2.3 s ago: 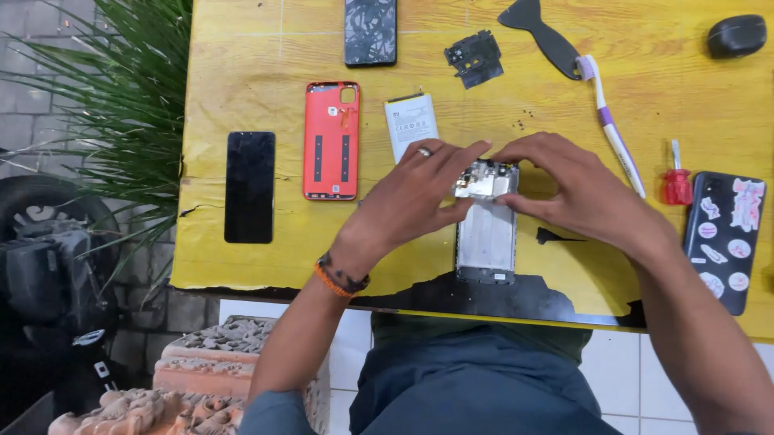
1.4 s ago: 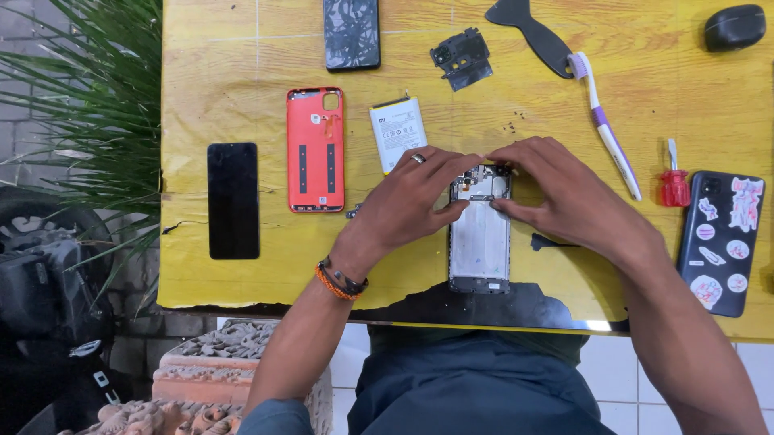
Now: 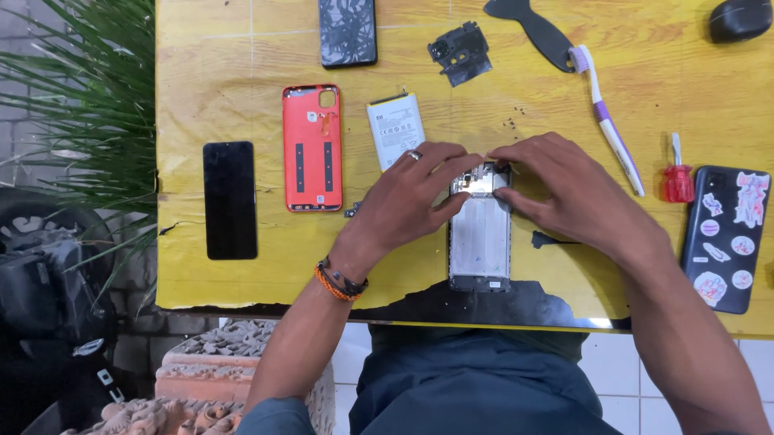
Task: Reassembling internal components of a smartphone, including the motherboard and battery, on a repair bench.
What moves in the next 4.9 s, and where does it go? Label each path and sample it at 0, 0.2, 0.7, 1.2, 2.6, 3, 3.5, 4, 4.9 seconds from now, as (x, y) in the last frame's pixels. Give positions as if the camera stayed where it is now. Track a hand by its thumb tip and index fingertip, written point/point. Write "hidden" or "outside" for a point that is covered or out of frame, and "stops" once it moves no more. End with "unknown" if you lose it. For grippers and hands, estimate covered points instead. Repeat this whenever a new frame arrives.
left hand: (464, 190)/(479, 160) (463, 190)/(478, 157) (466, 195)/(480, 162) (468, 192)/(472, 169) (470, 195)/(470, 179) (472, 193)/(468, 181) (472, 193)/(470, 179) (472, 193)/(471, 178) (395, 186)/(390, 87)
right hand: (498, 197)/(490, 158) (496, 198)/(492, 168) (494, 206)/(491, 174) (495, 204)/(493, 177) (503, 186)/(486, 160) (499, 181)/(492, 172) (514, 164)/(505, 158) (504, 194)/(490, 183) (527, 157)/(507, 154)

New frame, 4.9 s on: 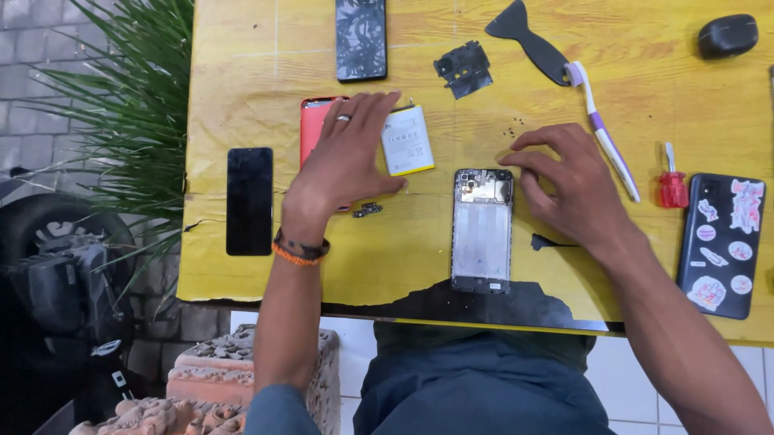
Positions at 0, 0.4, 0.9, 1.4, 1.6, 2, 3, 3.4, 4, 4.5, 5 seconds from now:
white phone battery with yellow edges: (408, 140) (407, 142) (473, 176) (441, 195) (410, 169) (404, 146) stops
left hand: (400, 190)/(397, 99) (401, 189)/(407, 98) (459, 221)/(487, 125) (426, 241)/(443, 146) (404, 215)/(413, 120) (395, 189)/(414, 110) (385, 123)/(425, 88) (381, 116)/(413, 85) (380, 112)/(411, 82) (370, 118)/(397, 81) (370, 115)/(391, 78)
right hand: (523, 164)/(505, 161) (550, 148)/(522, 154) (563, 136)/(535, 139) (559, 139)/(533, 140) (557, 140)/(529, 144) (560, 140)/(534, 139) (554, 136)/(546, 125) (556, 137)/(540, 132) (557, 136)/(542, 130) (550, 140)/(540, 136) (549, 140)/(541, 135)

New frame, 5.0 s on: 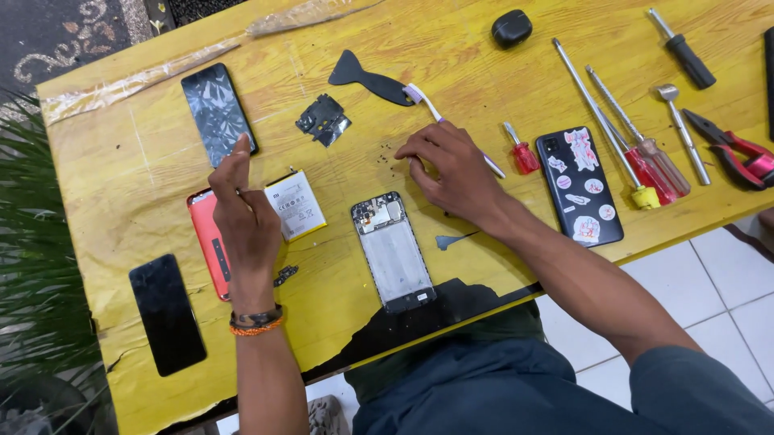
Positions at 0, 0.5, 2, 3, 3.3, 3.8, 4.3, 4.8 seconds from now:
left hand: (245, 194)/(245, 158) (243, 192)/(247, 153) (240, 197)/(243, 158) (261, 232)/(230, 171) (308, 251)/(278, 172) (311, 246)/(279, 177) stops

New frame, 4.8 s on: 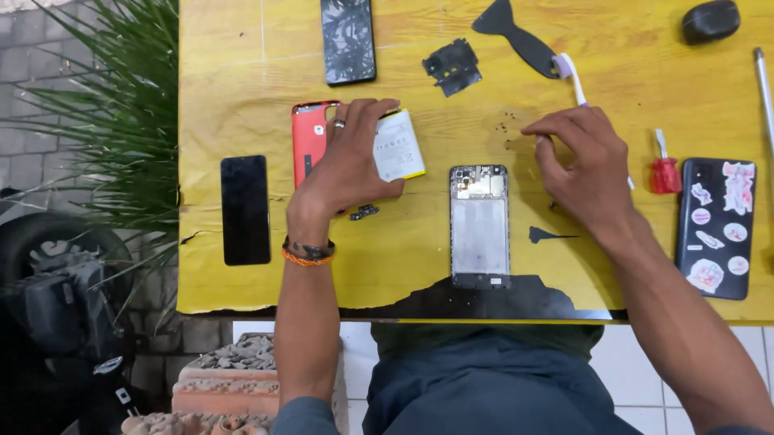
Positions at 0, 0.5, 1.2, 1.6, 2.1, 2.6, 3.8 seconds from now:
white phone battery with yellow edges: (397, 146) (389, 146) (388, 148) (387, 148) (390, 142) (470, 217) (489, 248)
left hand: (403, 192)/(395, 107) (389, 186)/(389, 109) (390, 189)/(387, 107) (390, 190)/(386, 107) (393, 186)/(389, 104) (464, 258)/(480, 176) (467, 270)/(512, 217)
right hand: (542, 131)/(525, 129) (550, 131)/(531, 128) (555, 124)/(540, 117) (563, 118)/(549, 113) (565, 120)/(554, 113) (573, 119)/(558, 114) (507, 204)/(512, 213)

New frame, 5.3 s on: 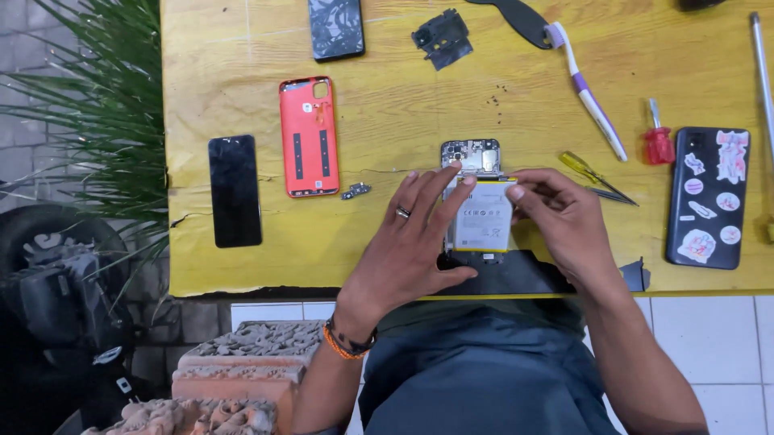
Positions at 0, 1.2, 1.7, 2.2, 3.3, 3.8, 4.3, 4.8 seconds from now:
left hand: (474, 268)/(476, 178) (459, 269)/(468, 179) (461, 271)/(464, 173) (462, 273)/(458, 174) (464, 271)/(460, 181) stops
right hand: (513, 190)/(511, 177) (502, 188)/(500, 181) (497, 184)/(497, 174) (495, 188)/(496, 175) stops

